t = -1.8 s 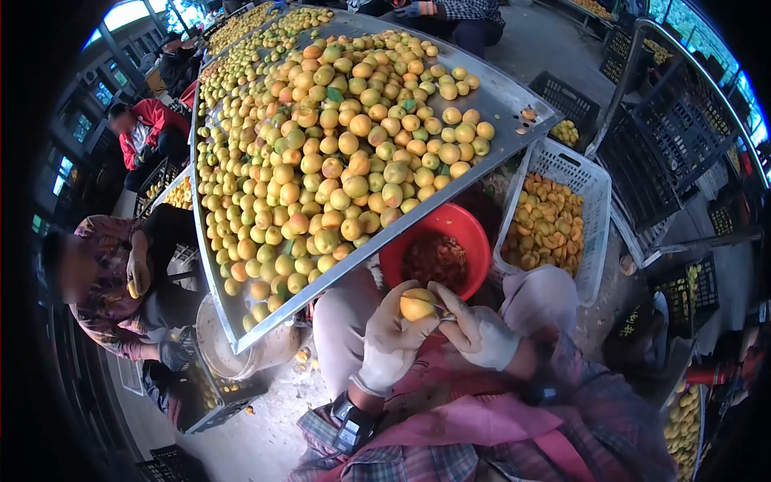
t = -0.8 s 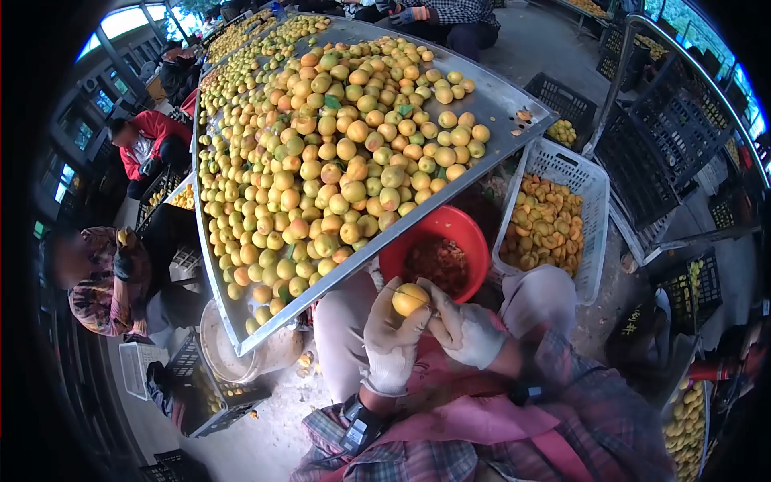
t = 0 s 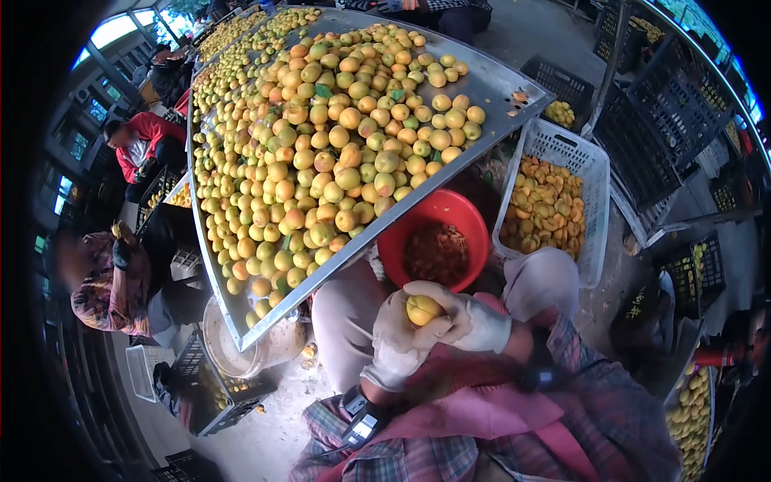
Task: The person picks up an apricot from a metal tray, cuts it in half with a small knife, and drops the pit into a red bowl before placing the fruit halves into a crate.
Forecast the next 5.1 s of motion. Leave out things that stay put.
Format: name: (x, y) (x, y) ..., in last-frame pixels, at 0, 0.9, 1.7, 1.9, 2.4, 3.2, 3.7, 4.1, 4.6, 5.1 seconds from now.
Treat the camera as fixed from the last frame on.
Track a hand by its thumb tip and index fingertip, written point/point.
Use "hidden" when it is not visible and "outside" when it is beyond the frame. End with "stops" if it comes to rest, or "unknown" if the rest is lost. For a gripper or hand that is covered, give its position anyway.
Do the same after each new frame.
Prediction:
small curved knife with red handle: (443, 315) (476, 305) (483, 303) (491, 283) (480, 292) (461, 268) (478, 256) (497, 251) (440, 280) (454, 260)
yellow-orange apricot: (423, 310) (429, 316) (420, 306) (417, 310) (423, 318) (432, 330) (439, 336) (434, 322) (425, 297) (417, 276)
left hand: (440, 318)/(427, 297) (439, 329)/(429, 298) (434, 310)/(425, 293) (438, 313)/(425, 298) (448, 323)/(435, 308) (454, 338)/(447, 323) (461, 347)/(452, 329) (453, 331)/(443, 313) (419, 283)/(427, 276) (401, 266)/(415, 265)
right hand: (429, 330)/(413, 283) (459, 316)/(447, 272) (465, 310)/(450, 304) (468, 295)/(454, 281) (443, 305)/(434, 282) (427, 282)/(413, 278) (460, 252)/(438, 257) (478, 242)/(458, 243) (427, 291)/(421, 284) (440, 275)/(430, 257)

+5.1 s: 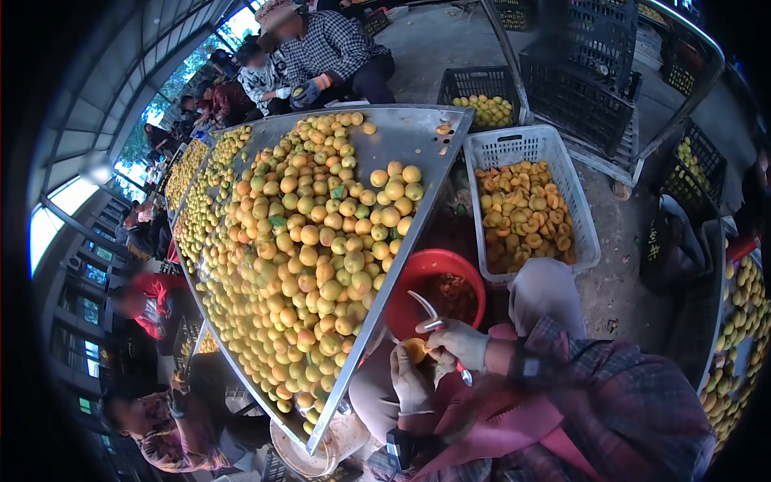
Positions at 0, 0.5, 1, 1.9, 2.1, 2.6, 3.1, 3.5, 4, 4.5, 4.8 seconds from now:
small curved knife with red handle: (437, 325) (433, 328) (433, 317) (456, 246) (375, 248) (306, 228) (347, 285) (411, 342) (419, 371) (445, 299) (441, 350)
yellow apricot: hidden hidden hidden hidden hidden hidden (331, 303) (383, 356) (402, 372) (413, 373) (407, 374)
left hand: (397, 348)/(411, 341) (420, 347)/(412, 343) (407, 348)/(401, 341) (419, 347)/(421, 339) (414, 349)/(417, 338) (395, 349)/(400, 337) (372, 353)/(372, 336) (385, 372)/(380, 340) (423, 378)/(401, 358) (434, 380)/(409, 359) (424, 387)/(397, 353)
right hand: (429, 344)/(417, 331) (421, 343)/(421, 336) (421, 331)/(421, 328) (439, 254)/(435, 246) (362, 264)/(363, 257) (305, 241)/(307, 227) (341, 313)/(329, 283) (404, 365)/(375, 323) (414, 382)/(393, 351) (440, 316)/(430, 305) (436, 362)/(419, 341)

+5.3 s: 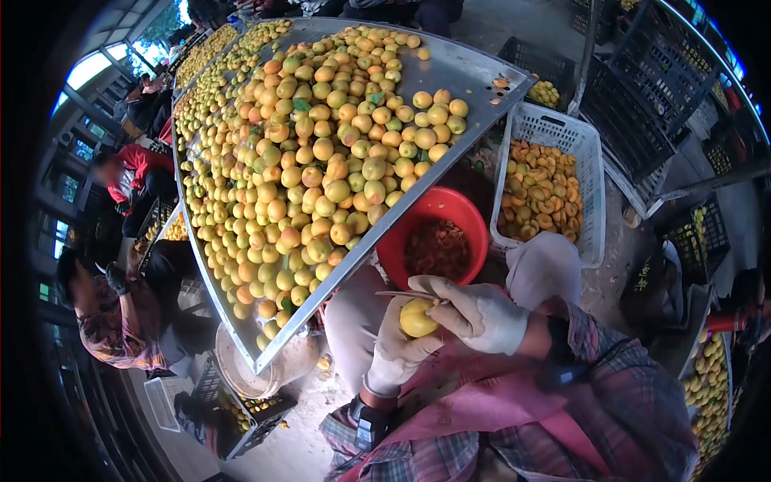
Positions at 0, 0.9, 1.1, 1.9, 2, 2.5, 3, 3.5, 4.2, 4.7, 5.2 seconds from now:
small curved knife with red handle: (434, 299) (429, 293) (437, 303) (451, 307) (450, 311) (452, 319) (452, 314) (452, 311) (448, 301) stops
yellow apricot: (418, 318) (419, 317) (416, 315) (419, 313) (424, 316) (421, 314) (416, 318) (424, 310) (419, 298) stops
left hand: (438, 347)/(427, 297) (442, 337)/(417, 293) (439, 335)/(414, 292) (434, 329)/(422, 290) (437, 331)/(426, 292) (417, 332)/(427, 293) (427, 342)/(421, 293) (427, 332)/(427, 287) (435, 310)/(417, 280) (433, 312)/(413, 278) (429, 314)/(415, 281)
right hand: (434, 313)/(420, 277) (435, 297)/(416, 271) (442, 284)/(457, 320) (449, 322)/(441, 282) (449, 325)/(441, 284) (448, 331)/(440, 282) (449, 330)/(440, 287) (448, 326)/(443, 276) (442, 320)/(436, 266) stops

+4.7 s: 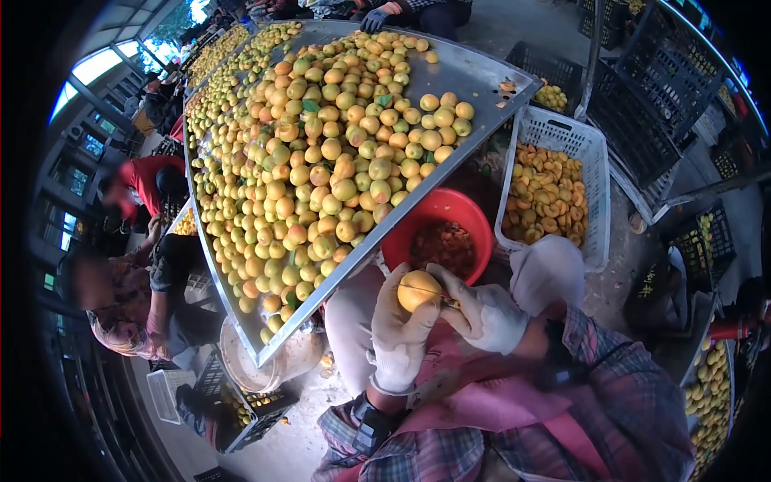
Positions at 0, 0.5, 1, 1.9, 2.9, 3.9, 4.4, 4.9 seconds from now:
small curved knife with red handle: (447, 300) (447, 301) (447, 297) (445, 302) (452, 308) (472, 365) (465, 327) (469, 337)
yellow apricot: (419, 292) (418, 292) (418, 290) (417, 294) (429, 307) (448, 360) (439, 318) (443, 326)
left hand: (429, 305)/(412, 273) (425, 307)/(414, 277) (432, 302)/(410, 274) (435, 307)/(414, 281) (451, 313)/(431, 295) (469, 365)/(460, 339) (461, 335)/(445, 307) (468, 342)/(449, 309)
right hand: (440, 316)/(438, 261) (439, 314)/(435, 263) (439, 313)/(437, 263) (438, 313)/(432, 267) (440, 328)/(415, 283) (467, 378)/(436, 342) (452, 348)/(439, 283) (451, 352)/(429, 298)

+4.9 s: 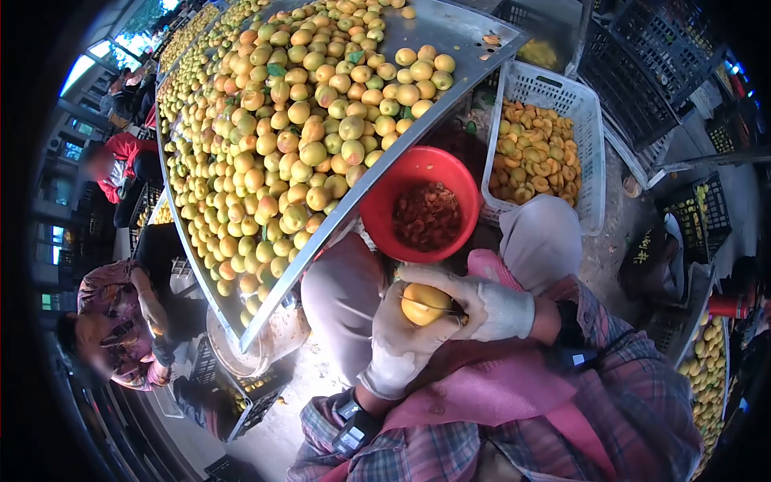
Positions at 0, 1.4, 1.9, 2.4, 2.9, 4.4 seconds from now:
small curved knife with red handle: (457, 315) (477, 270) (504, 264) (523, 260) (508, 278) (433, 261)
yellow apricot: (425, 302) (419, 295) (403, 308) (419, 313) (429, 329) (427, 327)
left hand: (455, 322)/(432, 282) (425, 310)/(420, 275) (381, 312)/(407, 276) (389, 324)/(427, 281) (404, 334)/(452, 305) (428, 317)/(432, 306)
right hand: (436, 331)/(407, 271) (462, 286)/(446, 261) (474, 273)/(455, 287) (461, 252)/(465, 291) (449, 287)/(429, 282) (394, 283)/(386, 283)

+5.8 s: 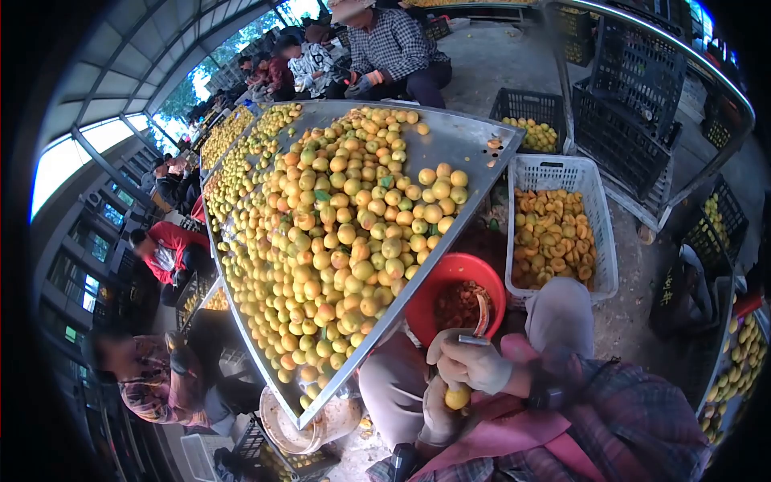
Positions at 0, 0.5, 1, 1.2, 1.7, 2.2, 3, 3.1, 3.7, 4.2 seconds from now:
small curved knife with red handle: (477, 337) (450, 367) (450, 397) (447, 403) (468, 344) (442, 368) (447, 360) (446, 377) (468, 347) (592, 258)
yellow apricot: (457, 396) (451, 399) (440, 393) (435, 390) (421, 383) (429, 392) (426, 379) (430, 386) (439, 367) (572, 260)
left hand: (469, 401)/(458, 382) (452, 388)/(456, 380) (450, 385)/(449, 373) (451, 382)/(446, 370) (435, 398)/(419, 365) (457, 397)/(424, 365) (412, 371)/(418, 359) (400, 368)/(415, 360) (397, 359)/(430, 343) (418, 351)/(439, 338)
right hand: (444, 342)/(434, 360) (426, 378)/(423, 382) (431, 409)/(430, 403) (431, 416)/(429, 409) (445, 348)/(436, 348) (429, 390)/(421, 389) (434, 381)/(428, 378) (433, 386)/(426, 384) (450, 356)/(438, 361) (572, 264)/(569, 255)

